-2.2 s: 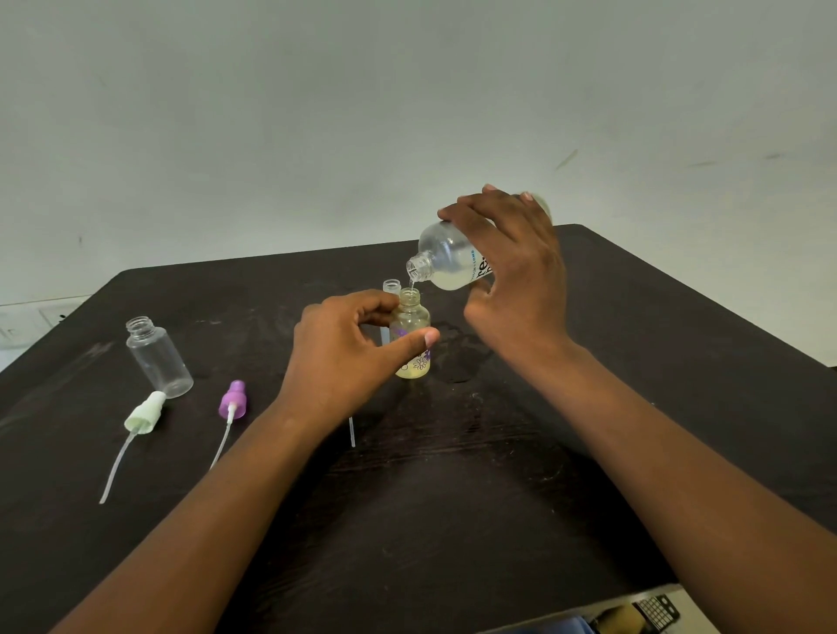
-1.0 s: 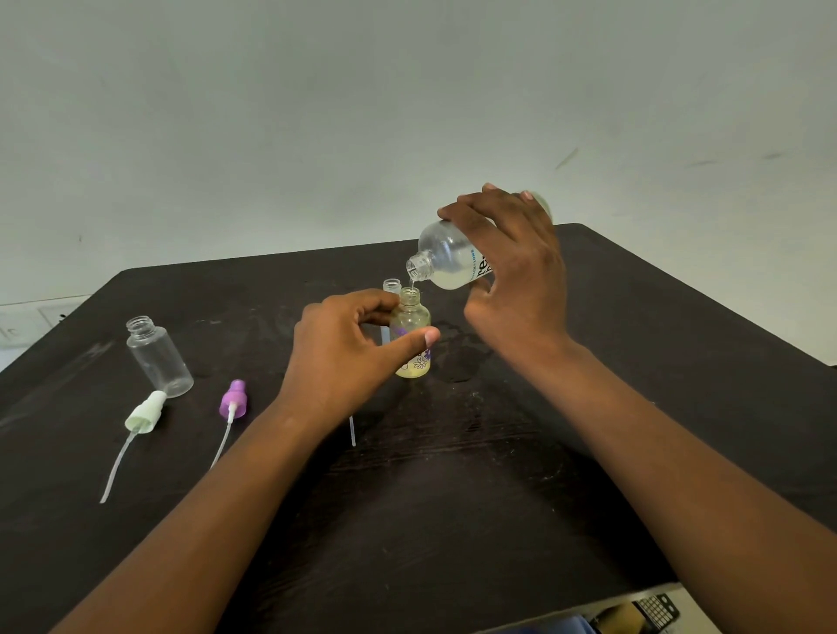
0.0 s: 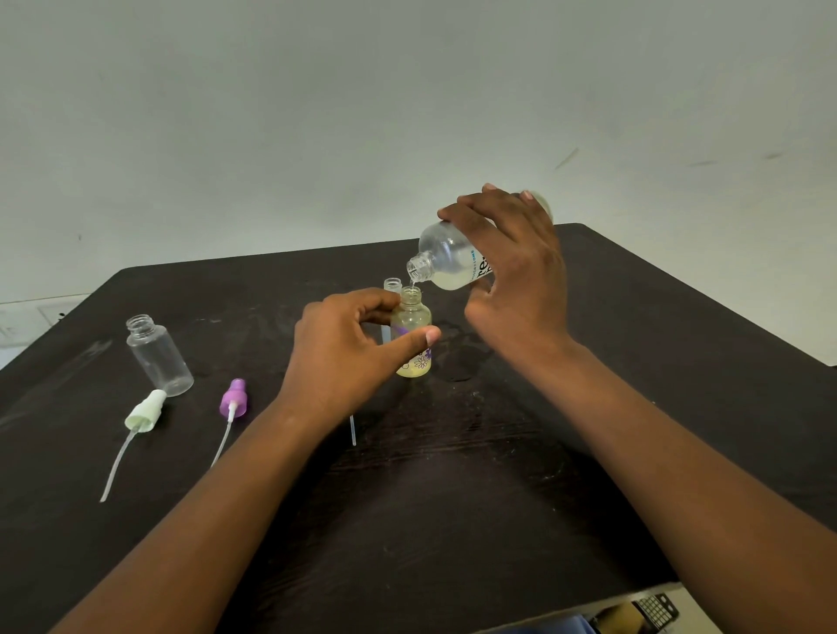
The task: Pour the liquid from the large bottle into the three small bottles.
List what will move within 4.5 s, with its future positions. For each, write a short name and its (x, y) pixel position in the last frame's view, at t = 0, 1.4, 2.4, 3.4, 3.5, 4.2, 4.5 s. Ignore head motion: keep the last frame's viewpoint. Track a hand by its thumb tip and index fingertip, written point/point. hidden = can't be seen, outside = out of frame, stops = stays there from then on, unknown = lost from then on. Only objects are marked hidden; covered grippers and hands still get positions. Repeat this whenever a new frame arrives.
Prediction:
small bottle with purple pattern: (412, 336) (413, 335) (411, 335) (412, 336) (412, 336) (412, 334) (401, 321)
left hand: (436, 326)/(405, 293) (435, 325)/(411, 297) (434, 325)/(408, 296) (436, 325)/(411, 301) (435, 325)/(411, 302) (433, 322)/(402, 292) (425, 306)/(402, 285)
right hand: (494, 277)/(454, 210) (493, 274)/(454, 210) (492, 274)/(452, 209) (492, 277)/(452, 212) (494, 276)/(453, 211) (485, 279)/(453, 213) (444, 288)/(457, 213)

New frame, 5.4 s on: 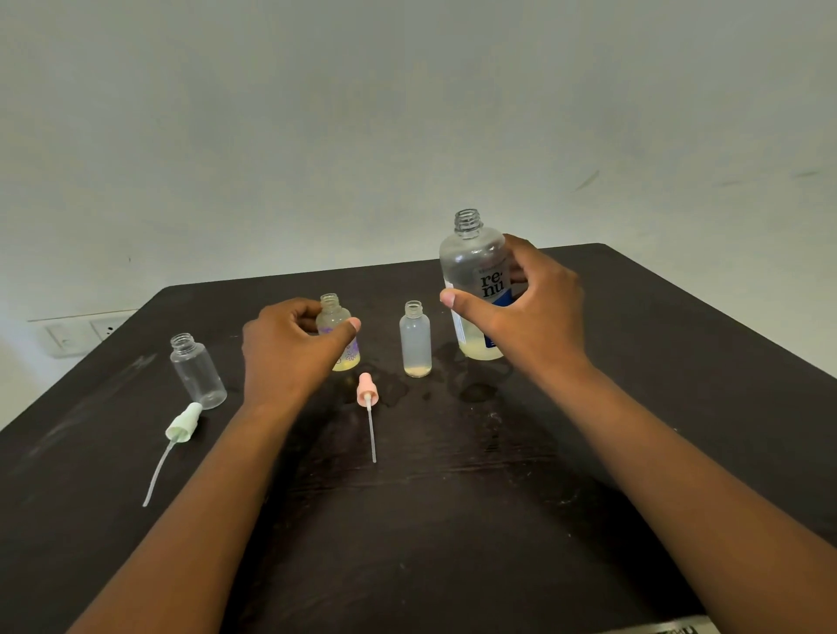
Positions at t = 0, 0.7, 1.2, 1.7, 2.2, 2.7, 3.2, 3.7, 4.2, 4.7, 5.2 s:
large clear Renu bottle: (479, 289) (478, 290) (478, 290) (476, 289) (459, 296) (454, 301) (495, 260) (491, 275) (489, 270) (491, 275) (495, 274)
small bottle with purple pattern: (337, 335) (325, 346) (316, 345) stops
small plain clear bottle: (197, 373) (197, 373) (197, 373) (194, 370) (190, 367) (244, 284) (441, 302) (446, 341) (444, 345) (446, 351) (450, 356)
left hand: (352, 311)/(332, 306) (339, 329)/(328, 328) (334, 329)/(318, 327) (244, 258)/(234, 245) (217, 347)/(179, 346) (261, 257)/(223, 244) (463, 290)/(443, 270) (475, 336)/(452, 310) (470, 333)/(449, 319) (469, 336)/(450, 331) (475, 340)/(453, 332)
right hand: (443, 285)/(477, 252) (444, 285)/(478, 253) (443, 286)/(479, 254) (441, 282)/(478, 245) (430, 293)/(460, 249) (425, 298)/(454, 252) (455, 282)/(500, 230) (467, 304)/(490, 237) (477, 305)/(488, 231) (503, 307)/(478, 243) (509, 309)/(477, 243)

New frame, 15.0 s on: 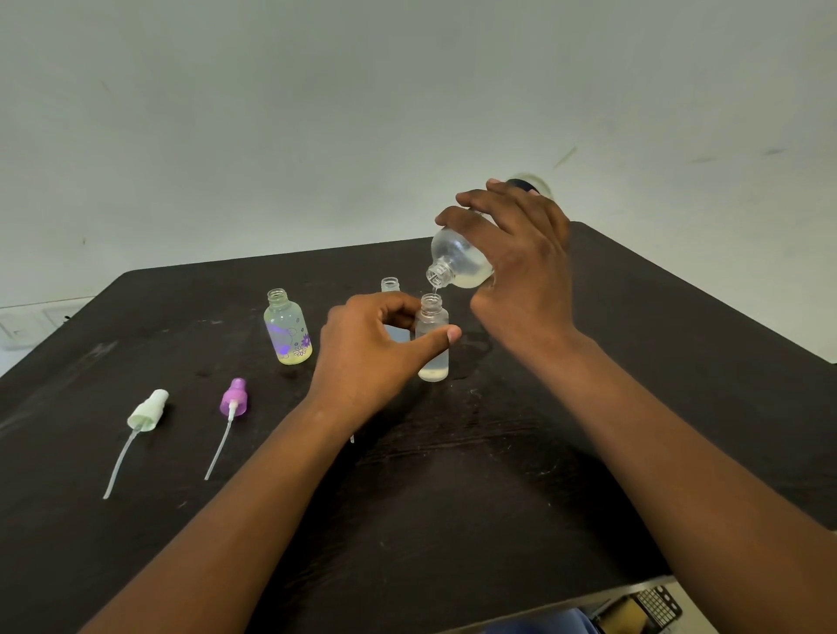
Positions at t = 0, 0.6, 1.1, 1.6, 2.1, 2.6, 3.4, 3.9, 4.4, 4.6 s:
large clear Renu bottle: (487, 234) (485, 234) (485, 234) (484, 233) (484, 234) (483, 234) (484, 233) (482, 234) (472, 245) (475, 243)
small plain clear bottle: (432, 340) (432, 340) (432, 340) (432, 339) (431, 340) (431, 340) (431, 340) (432, 340) (428, 331) (424, 324)
left hand: (456, 323)/(437, 316) (456, 325)/(437, 316) (456, 323)/(438, 314) (455, 323)/(438, 315) (456, 321)/(436, 313) (456, 320)/(436, 313) (455, 321)/(435, 313) (456, 321)/(436, 313) (450, 313)/(432, 304) (444, 306)/(431, 297)
right hand: (496, 278)/(452, 217) (496, 277)/(452, 217) (495, 277)/(451, 216) (492, 277)/(450, 219) (495, 273)/(450, 219) (492, 272)/(450, 219) (491, 273)/(448, 218) (492, 273)/(448, 217) (476, 278)/(455, 209) (440, 277)/(466, 205)

